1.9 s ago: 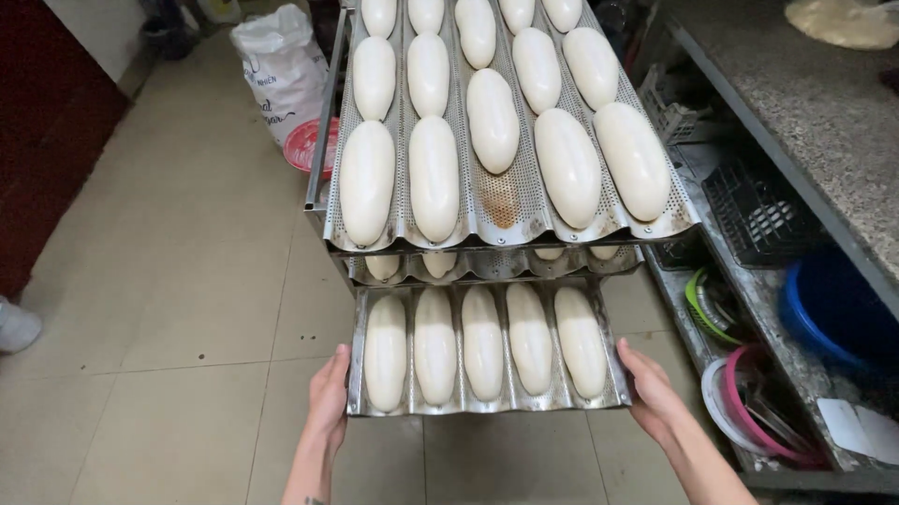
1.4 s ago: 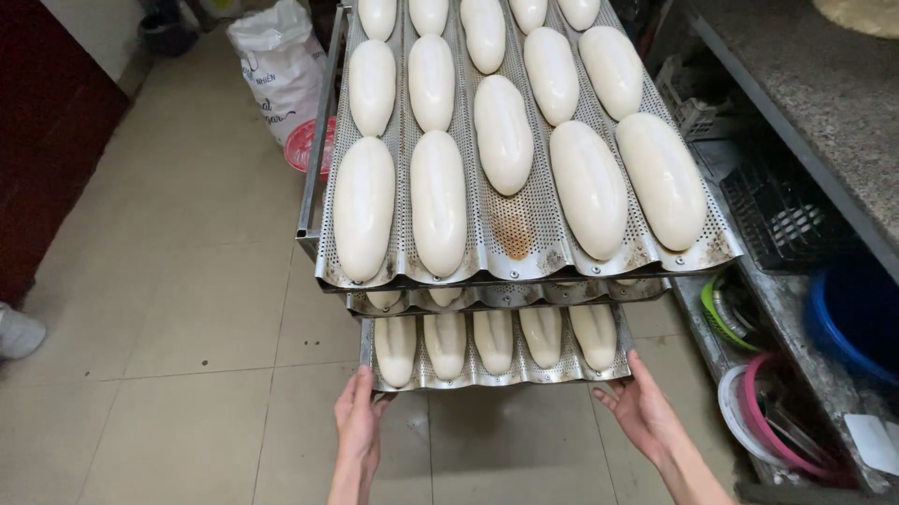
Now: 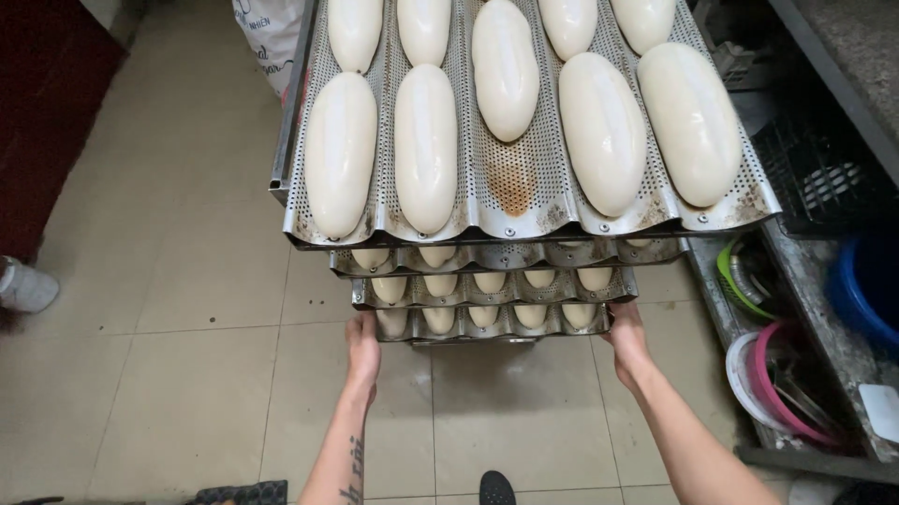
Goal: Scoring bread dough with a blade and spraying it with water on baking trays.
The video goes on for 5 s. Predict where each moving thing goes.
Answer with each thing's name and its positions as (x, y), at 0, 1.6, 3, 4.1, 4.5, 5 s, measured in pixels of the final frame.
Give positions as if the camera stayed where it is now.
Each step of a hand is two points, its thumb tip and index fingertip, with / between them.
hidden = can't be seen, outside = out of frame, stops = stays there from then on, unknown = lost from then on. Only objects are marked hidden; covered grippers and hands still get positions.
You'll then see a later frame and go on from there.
perforated baking tray of dough loaves: (486, 317) outside hidden hidden hidden hidden
right hand: (614, 296)/(608, 289) outside unknown

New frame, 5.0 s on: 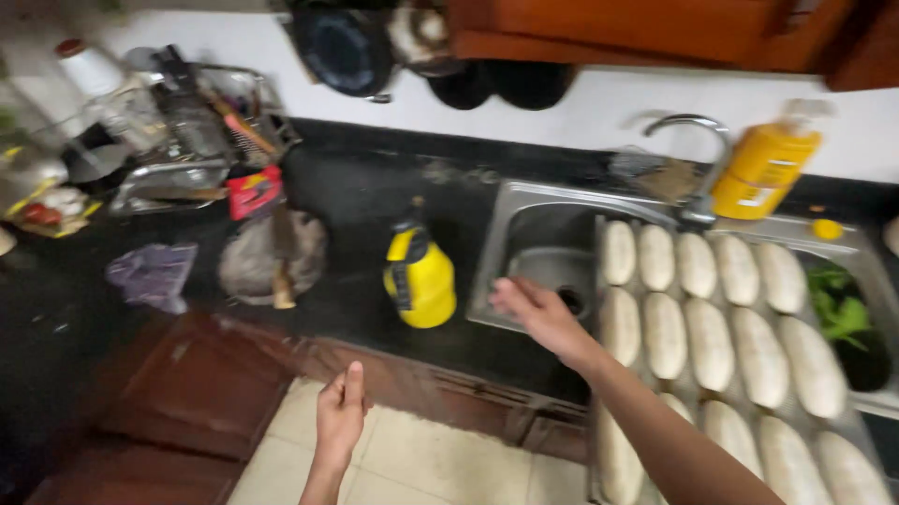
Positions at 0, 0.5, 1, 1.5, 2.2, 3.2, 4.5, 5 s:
yellow pump spray bottle: (420, 278) (427, 279) (710, 307) outside (895, 415) outside (825, 331) (509, 226)
left hand: (355, 369)/(362, 402) (287, 390)/(304, 394) (418, 317)/(430, 325) (484, 339)/(491, 347) (495, 359)/(501, 367) (472, 430)/(478, 438) (437, 398)/(444, 404) (371, 378)/(381, 386)
right hand: (508, 287)/(495, 287) (423, 241)/(418, 255) (837, 155)/(791, 233) outside outside outside (810, 213)/(795, 248) (500, 171)/(502, 193)

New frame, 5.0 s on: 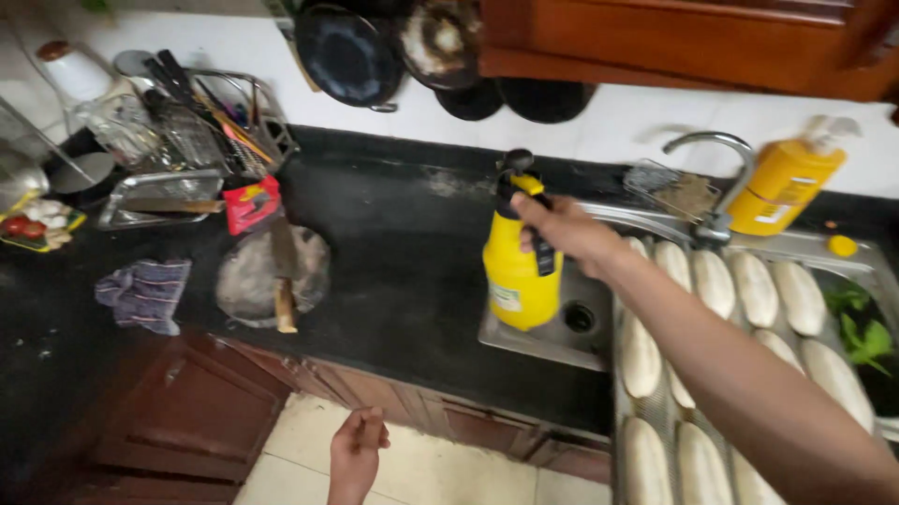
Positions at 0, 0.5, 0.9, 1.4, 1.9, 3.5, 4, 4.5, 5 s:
perforated baking tray of dough loaves: (733, 368) (733, 368) (733, 368) (733, 368) (710, 370) hidden hidden hidden hidden
yellow pump spray bottle: (523, 255) (422, 244) (418, 245) (433, 248) (433, 248) hidden hidden hidden hidden
left hand: (375, 414)/(385, 421) (324, 411)/(333, 413) (363, 391)/(371, 395) (536, 402)/(540, 410) (585, 439)/(577, 449) unknown
right hand: (517, 201)/(518, 223) (414, 220)/(417, 226) (426, 239)/(435, 241) outside/(851, 394) outside unknown

